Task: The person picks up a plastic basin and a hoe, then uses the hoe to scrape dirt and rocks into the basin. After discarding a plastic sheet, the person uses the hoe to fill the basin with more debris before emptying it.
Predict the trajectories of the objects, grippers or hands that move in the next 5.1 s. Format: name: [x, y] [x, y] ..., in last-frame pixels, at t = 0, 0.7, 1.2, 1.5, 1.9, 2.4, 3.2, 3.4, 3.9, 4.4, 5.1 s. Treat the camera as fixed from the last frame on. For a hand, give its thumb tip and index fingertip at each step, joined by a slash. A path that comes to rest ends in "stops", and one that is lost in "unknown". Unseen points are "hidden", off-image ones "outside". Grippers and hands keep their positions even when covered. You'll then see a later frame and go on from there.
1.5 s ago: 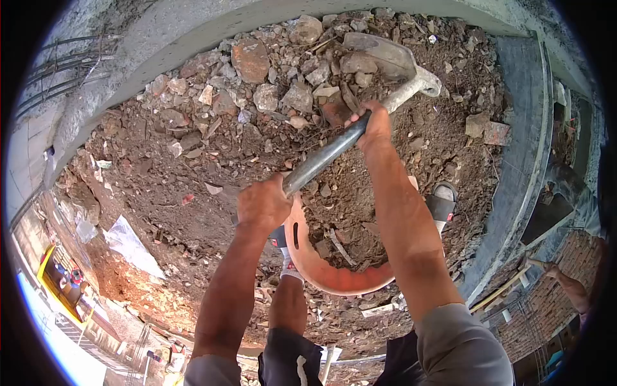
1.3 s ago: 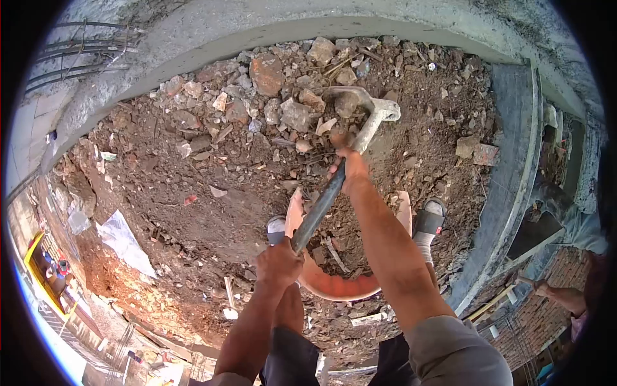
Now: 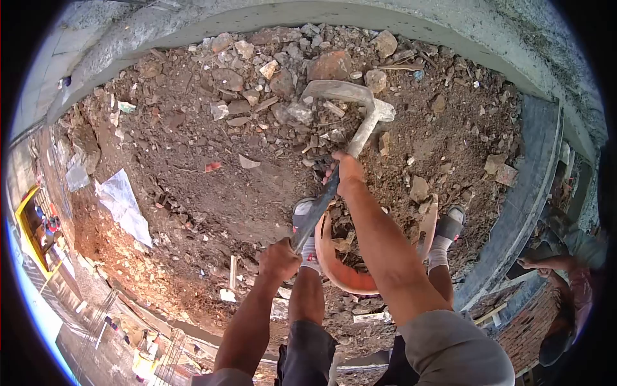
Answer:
metal hoe with dark handle: [347, 160] [410, 254] [333, 116] [359, 154] [415, 259] [470, 181] [426, 231] [416, 254] [454, 239] [464, 169] [427, 268]
large reddish rock: [330, 67] [330, 67] [330, 67] [334, 109] [405, 216] hidden hidden hidden hidden hidden hidden
left hand: [299, 256]/[286, 247] [308, 300]/[306, 291] [298, 211]/[292, 207] [346, 262]/[340, 262] [380, 340]/[372, 335] [409, 248]/[394, 239] [374, 323]/[358, 322] [355, 342]/[337, 338] [374, 308]/[359, 293] [431, 247]/[420, 245] [352, 348]/[337, 339]
right hand: [334, 152]/[333, 158] [397, 247]/[396, 247] [328, 110]/[328, 112] [349, 147]/[349, 149] [403, 257]/[404, 260] [463, 170]/[460, 171] [412, 227]/[409, 228] [404, 252]/[400, 253] [442, 234]/[440, 235] [456, 158]/[454, 162] [410, 263]/[407, 265]

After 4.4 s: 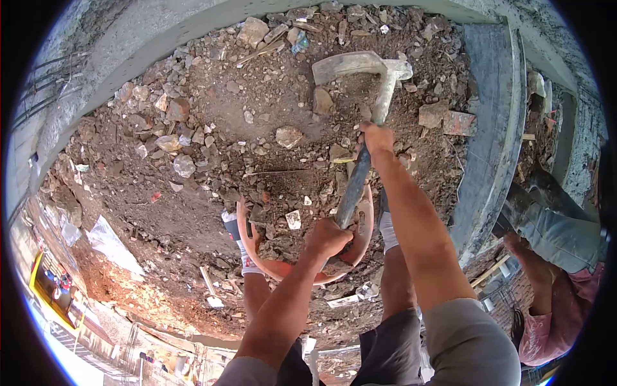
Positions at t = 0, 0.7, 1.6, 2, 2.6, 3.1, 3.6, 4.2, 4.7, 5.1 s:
metal hoe with dark handle: [373, 135] [342, 261] [344, 209] [323, 295] [380, 142] [355, 218] [350, 258] [278, 230] [286, 307] [320, 304]
left hand: [346, 236]/[339, 234] [273, 346]/[264, 337] [291, 301]/[280, 292] [264, 369]/[253, 359] [350, 240]/[336, 237] [299, 308]/[282, 295] [291, 340]/[280, 327] [252, 322]/[238, 310] [247, 372]/[241, 358] [263, 368]/[250, 352]
right hand: [360, 125]/[361, 129] [322, 257]/[322, 259] [332, 201]/[332, 204] [303, 296]/[304, 296] [369, 130]/[371, 133] [344, 206]/[345, 208] [335, 253]/[336, 258] [268, 221]/[269, 223] [283, 295]/[284, 296] [313, 289]/[312, 291]

